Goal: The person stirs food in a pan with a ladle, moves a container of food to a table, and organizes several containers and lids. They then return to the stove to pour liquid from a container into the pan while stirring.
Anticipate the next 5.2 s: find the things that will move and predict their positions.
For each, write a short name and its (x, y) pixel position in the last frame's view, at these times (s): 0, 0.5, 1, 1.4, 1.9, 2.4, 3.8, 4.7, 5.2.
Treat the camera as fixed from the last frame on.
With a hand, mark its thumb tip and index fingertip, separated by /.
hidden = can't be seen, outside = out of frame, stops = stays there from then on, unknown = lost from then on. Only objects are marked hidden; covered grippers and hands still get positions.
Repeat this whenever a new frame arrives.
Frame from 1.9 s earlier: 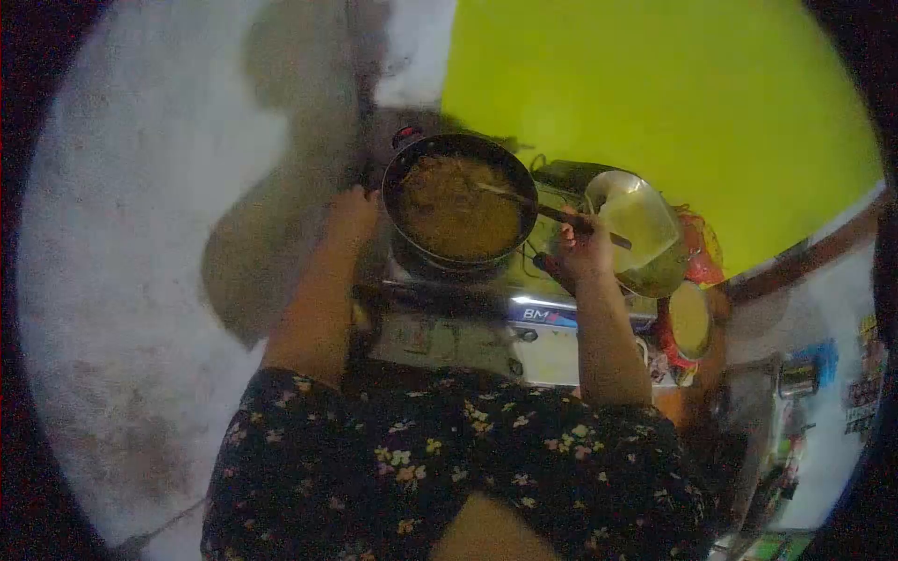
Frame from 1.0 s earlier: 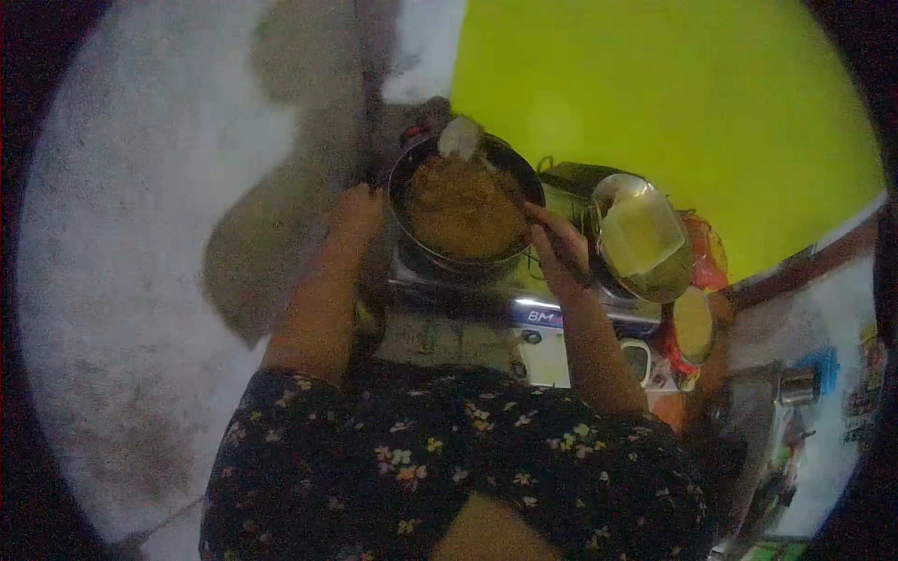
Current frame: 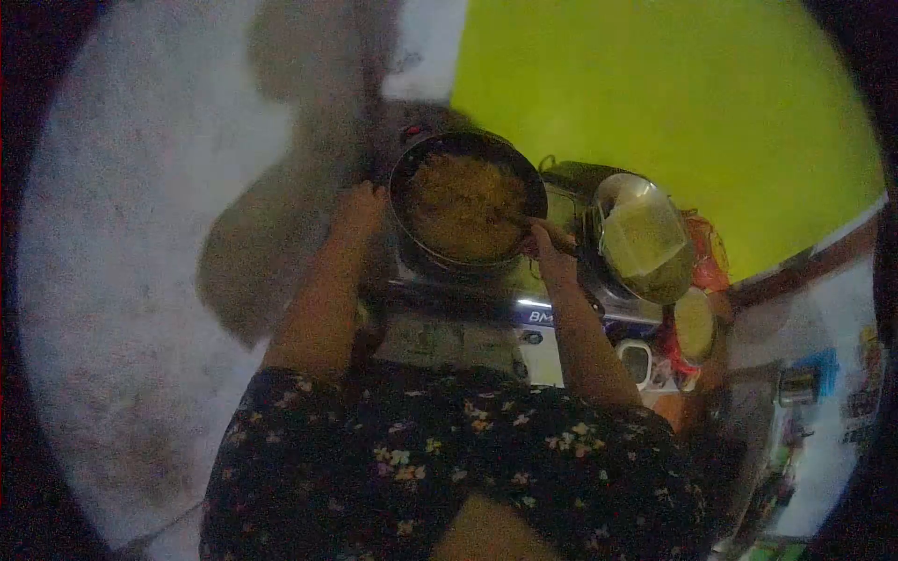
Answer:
metal ladle with dark wooden handle: (525, 222) (519, 221) (540, 209) (531, 209) (530, 209) (520, 208) (510, 213) (543, 198) (476, 233)
right hand: (535, 228)/(527, 222) (527, 237)/(525, 225) (540, 238)/(540, 217) (535, 225)/(536, 215) (537, 226)/(535, 215) (534, 225)/(532, 214) (541, 215)/(529, 211) (549, 223)/(548, 204) (482, 247)/(480, 242)

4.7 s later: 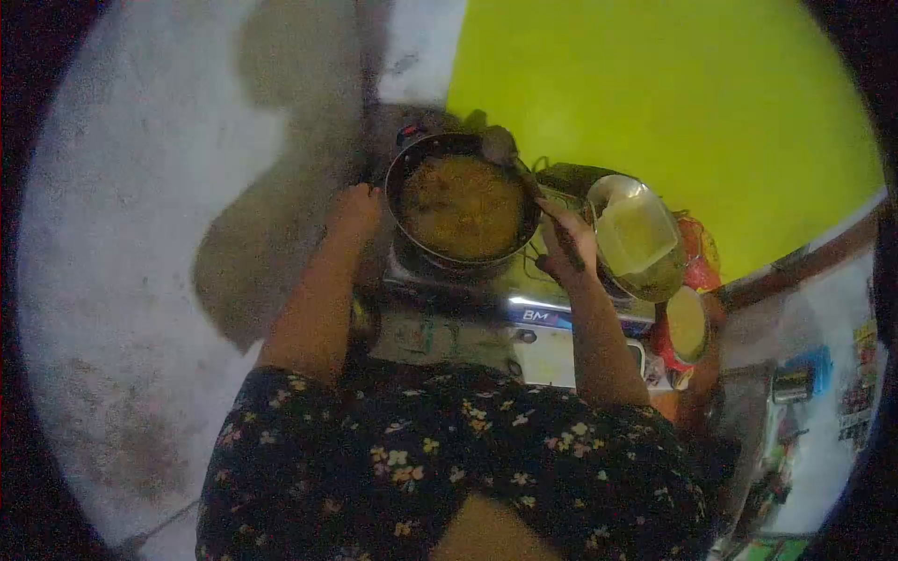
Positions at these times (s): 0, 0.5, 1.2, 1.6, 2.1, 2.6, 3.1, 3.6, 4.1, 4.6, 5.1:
metal ladle with dark wooden handle: (536, 198) (471, 232) (528, 188) (513, 201) (516, 213) (541, 210) (503, 249) (529, 208) (522, 208) (535, 212) (544, 212)
right hand: (542, 222)/(541, 204) (478, 246)/(475, 241) (540, 204)/(540, 190) (536, 202)/(537, 204) (533, 234)/(527, 214) (571, 238)/(560, 214) (521, 269)/(510, 249) (545, 236)/(541, 215) (532, 239)/(530, 227) (543, 226)/(543, 216) (570, 214)/(557, 216)

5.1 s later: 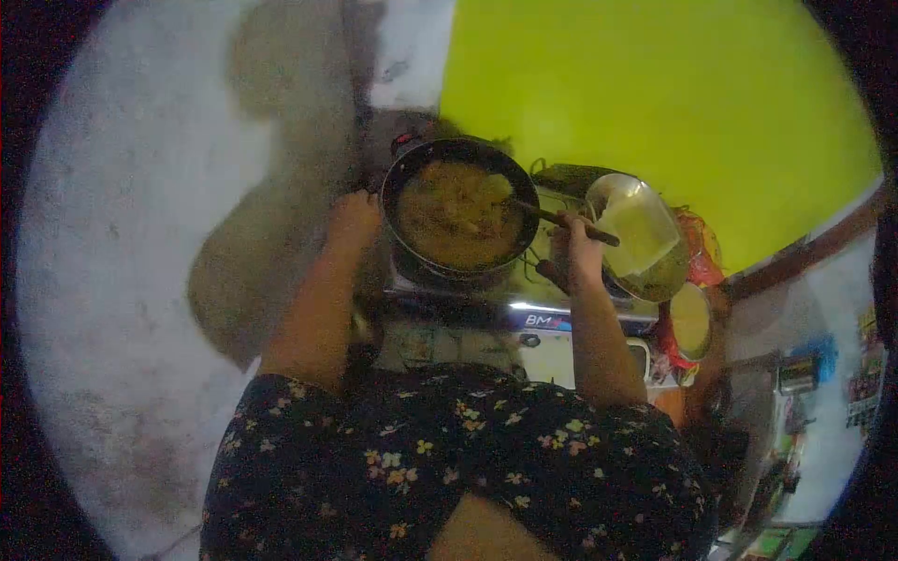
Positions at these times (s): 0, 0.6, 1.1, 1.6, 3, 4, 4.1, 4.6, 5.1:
metal ladle with dark wooden handle: (544, 215) (541, 208) (516, 203) (520, 209) (507, 197) (535, 216) (538, 216) (545, 217) (545, 207)
left hand: (372, 196)/(363, 205) (372, 200)/(362, 206) (367, 201)/(358, 208) (367, 203)/(358, 209) (364, 201)/(355, 208) (363, 202)/(352, 210) (363, 203)/(353, 212) (366, 215)/(347, 222) (379, 211)/(354, 215)
right hand: (571, 216)/(559, 218) (556, 206)/(553, 204) (534, 189)/(535, 196) (526, 198)/(533, 205) (513, 221)/(512, 206) (550, 211)/(545, 212) (557, 213)/(551, 215) (559, 230)/(554, 221) (558, 214)/(550, 209)

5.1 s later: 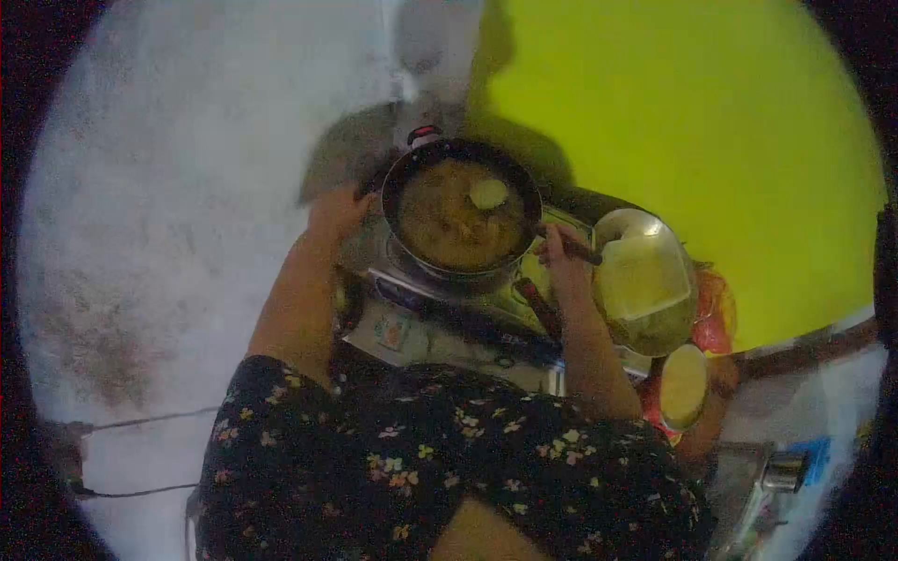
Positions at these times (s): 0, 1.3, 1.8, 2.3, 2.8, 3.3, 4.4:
metal ladle with dark wooden handle: (536, 226) (507, 225) (529, 212) (529, 218) (541, 220) (537, 216) (533, 219)
right hand: (546, 235)/(543, 229) (521, 245)/(515, 226) (535, 236)/(535, 215) (530, 236)/(534, 224) (569, 219)/(559, 223) (568, 214)/(554, 219) (549, 229)/(542, 224)

